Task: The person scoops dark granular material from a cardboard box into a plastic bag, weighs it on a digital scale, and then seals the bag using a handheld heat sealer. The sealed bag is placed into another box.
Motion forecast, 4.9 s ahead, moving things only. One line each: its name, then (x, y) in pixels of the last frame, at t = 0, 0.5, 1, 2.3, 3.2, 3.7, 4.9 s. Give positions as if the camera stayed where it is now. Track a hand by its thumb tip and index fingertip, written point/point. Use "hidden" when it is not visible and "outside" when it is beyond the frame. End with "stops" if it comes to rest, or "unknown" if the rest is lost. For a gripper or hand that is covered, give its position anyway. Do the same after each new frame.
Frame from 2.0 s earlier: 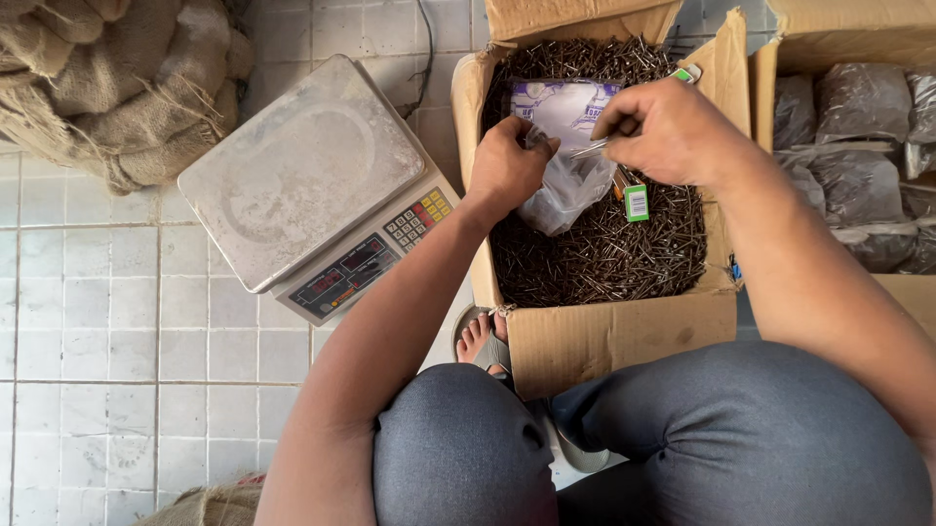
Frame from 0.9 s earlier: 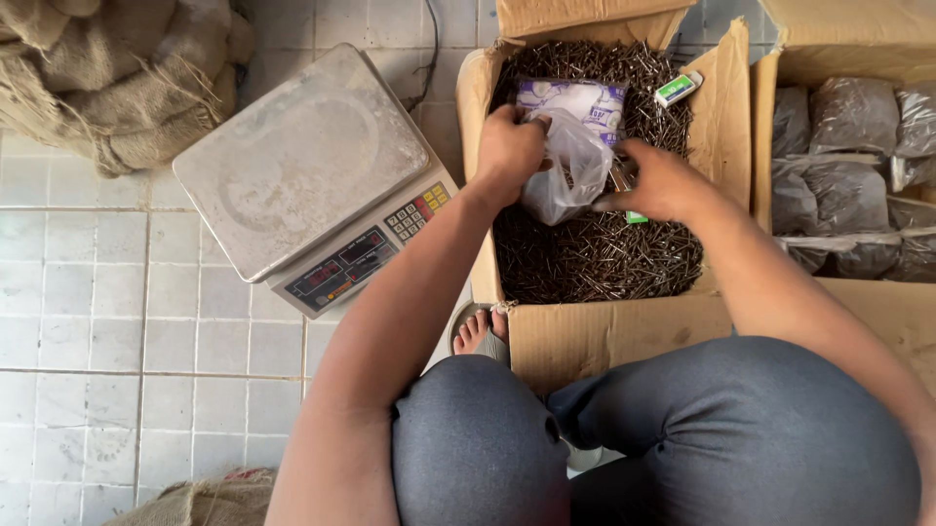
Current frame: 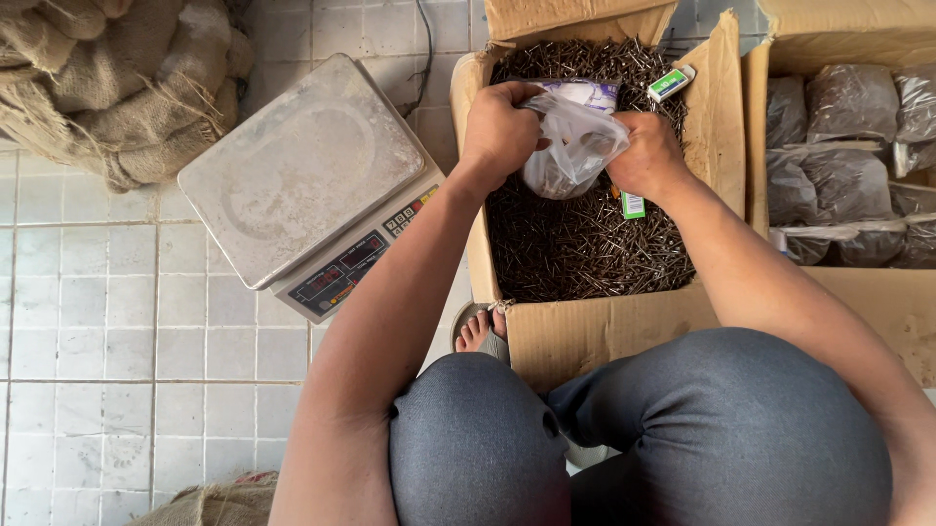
clear plastic bag of nails: (570, 148) (542, 92) (389, 35) (287, 196) (284, 156) (322, 182) (290, 155)
left hand: (525, 124)/(549, 92) (474, 29)/(477, 26) outside (230, 156)/(234, 149) (241, 165)/(249, 151) (286, 233)/(235, 139) (291, 179)/(299, 199)
right hand: (589, 144)/(592, 152) (559, 72)/(566, 69) outside (300, 172)/(294, 173) (317, 211)/(324, 167) (339, 230)/(304, 191) (305, 180)/(327, 172)

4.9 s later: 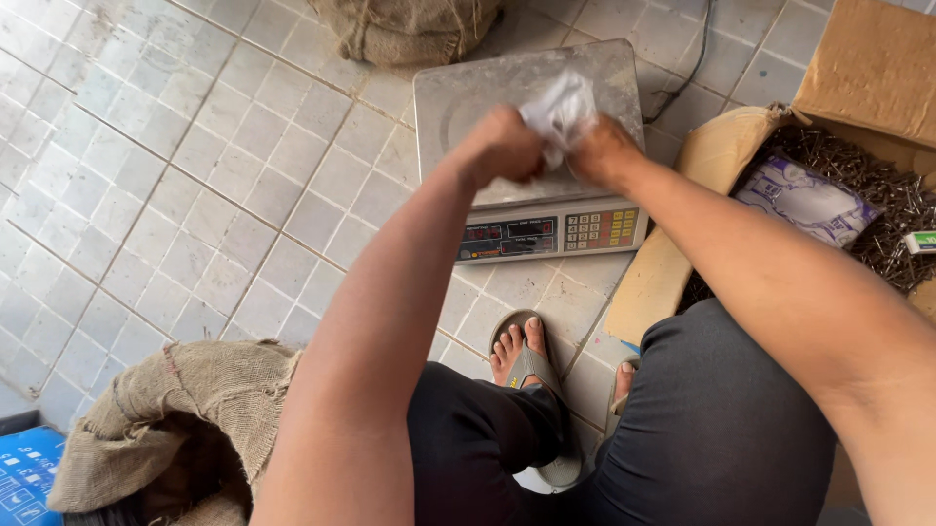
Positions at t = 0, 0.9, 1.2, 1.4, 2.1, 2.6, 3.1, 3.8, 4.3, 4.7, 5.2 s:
clear plastic bag of nails: (557, 117) (512, 94) (531, 78) (529, 75) (520, 70) stops
left hand: (550, 140)/(543, 161) (510, 170)/(481, 136) (520, 155)/(485, 129) (511, 157)/(483, 124) (531, 166)/(493, 129) (523, 159)/(477, 116) (520, 160)/(474, 114) (527, 137)/(441, 62) (523, 136)/(444, 64) stops
right hand: (555, 146)/(565, 146) (516, 149)/(536, 99) (521, 156)/(541, 138) (520, 156)/(543, 131) (523, 131)/(539, 117) (514, 140)/(554, 92) (521, 140)/(556, 87) (534, 100)/(591, 44) (542, 98)/(594, 51) stops

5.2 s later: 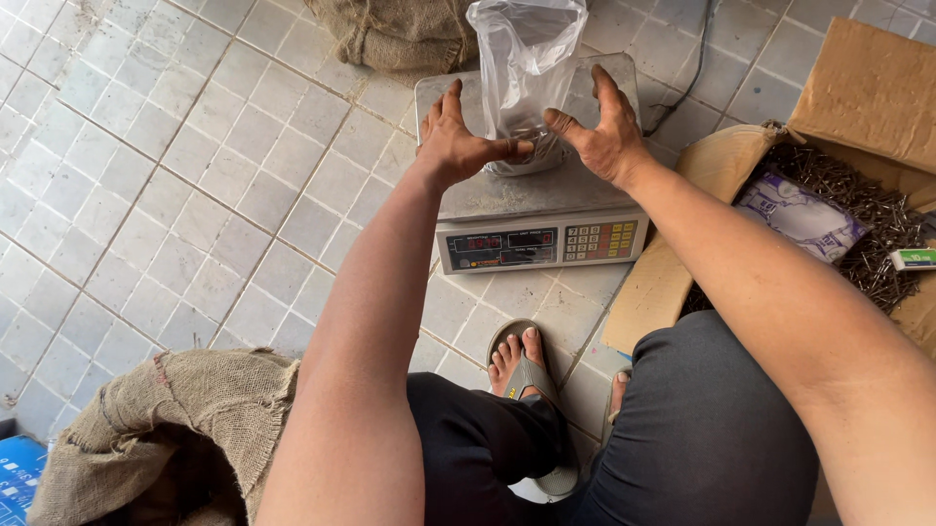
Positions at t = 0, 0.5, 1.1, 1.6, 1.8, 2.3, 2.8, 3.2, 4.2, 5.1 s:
clear plastic bag of nails: (525, 88) (525, 88) (527, 87) (639, 73) (801, 92) (906, 259) (830, 310) (831, 297) (845, 314) (871, 325)
left hand: (526, 146)/(453, 79) (528, 143)/(454, 79) (517, 98)/(517, 106) (617, 57)/(618, 79) (773, 78)/(772, 104) (851, 248)/(840, 240) (758, 269)/(764, 249) (763, 249)/(740, 231) (851, 289)/(832, 247) (806, 265)/(797, 268)
right hand: (546, 112)/(598, 67) (548, 112)/(597, 66) (538, 90)/(539, 100) (661, 70)/(652, 73) (824, 93)/(824, 121) outside (927, 368)/(904, 365) outside/(931, 311) (932, 341)/(918, 345) outside

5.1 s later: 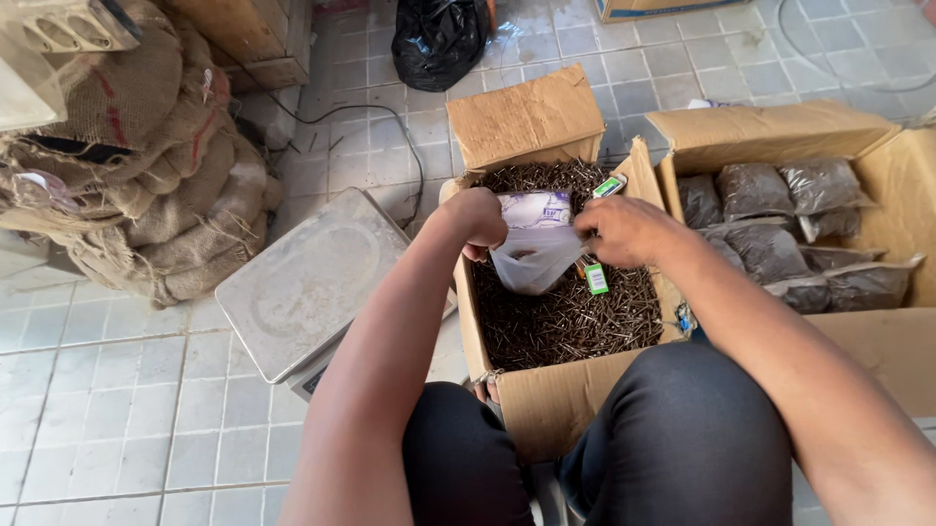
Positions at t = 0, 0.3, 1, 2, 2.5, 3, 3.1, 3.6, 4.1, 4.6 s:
left hand: (488, 247)/(491, 250) (487, 219)/(481, 222) (490, 245)/(489, 254) (508, 243)/(509, 234) (509, 248)/(498, 240) (491, 243)/(494, 243) (488, 249)/(500, 238) (500, 255)/(494, 228) (501, 258)/(499, 243) (504, 262)/(503, 254)
right hand: (584, 242)/(581, 249) (575, 254)/(577, 250) (595, 247)/(587, 250) (585, 237)/(585, 233) (581, 242)/(577, 236) (584, 229)/(594, 221) (579, 232)/(584, 230) (571, 248)/(569, 238) (569, 257)/(570, 242) (573, 253)/(574, 252)

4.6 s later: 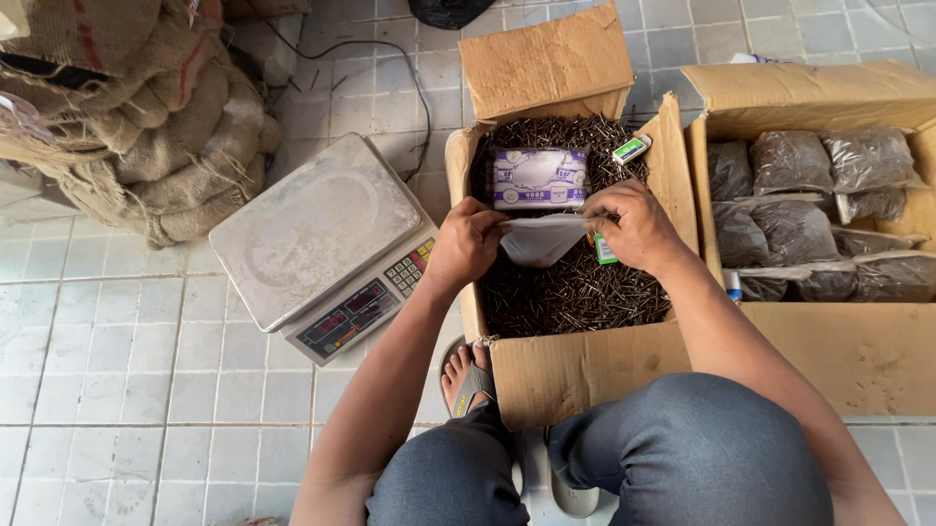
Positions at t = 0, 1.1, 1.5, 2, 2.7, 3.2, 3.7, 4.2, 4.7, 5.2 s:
left hand: (508, 226)/(508, 217) (500, 219)/(499, 217) (514, 247)/(506, 226) (509, 228)/(510, 222) (503, 239)/(498, 232) (500, 239)/(503, 231) (508, 249)/(506, 245) (510, 253)/(509, 250) (515, 266)/(523, 246) (507, 259)/(511, 263)
right hand: (583, 220)/(585, 219) (583, 214)/(586, 206) (590, 223)/(592, 213) (593, 223)/(591, 216) (586, 228)/(591, 227) (588, 238)/(582, 234) (576, 250)/(580, 246) (581, 257)/(581, 246) stops

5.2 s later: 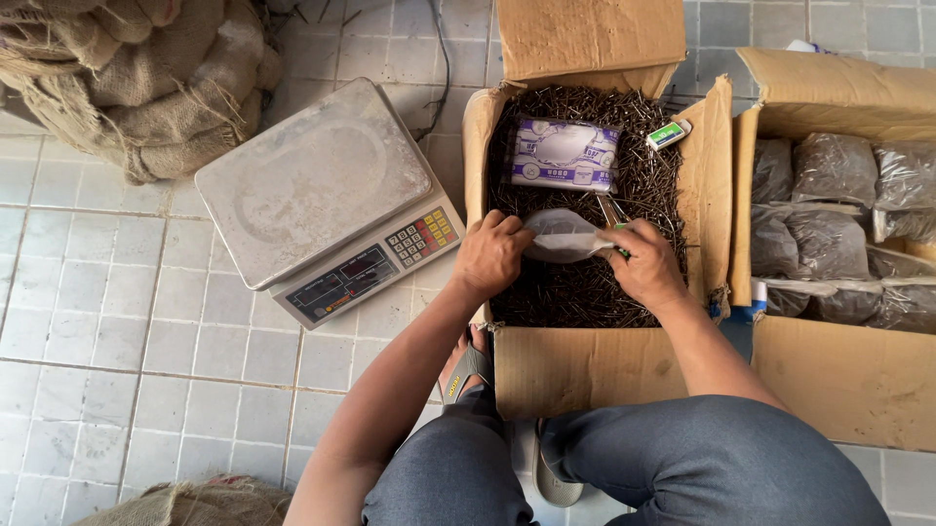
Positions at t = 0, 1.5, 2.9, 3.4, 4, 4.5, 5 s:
clear plastic bag of nails: (562, 237) (562, 246) (563, 244) (571, 258) (570, 246) (564, 258) (568, 267)
left hand: (522, 242)/(525, 246) (532, 254)/(533, 261) (543, 261)/(538, 260) (534, 253)/(535, 263) (533, 243)/(539, 244) (524, 263)/(524, 271) (531, 266)/(529, 277)
right hand: (603, 252)/(600, 240) (582, 261)/(583, 254) (593, 265)/(589, 259) (609, 267)/(606, 263) (600, 251)/(595, 243) (594, 282)/(590, 274) (594, 282)/(598, 280)

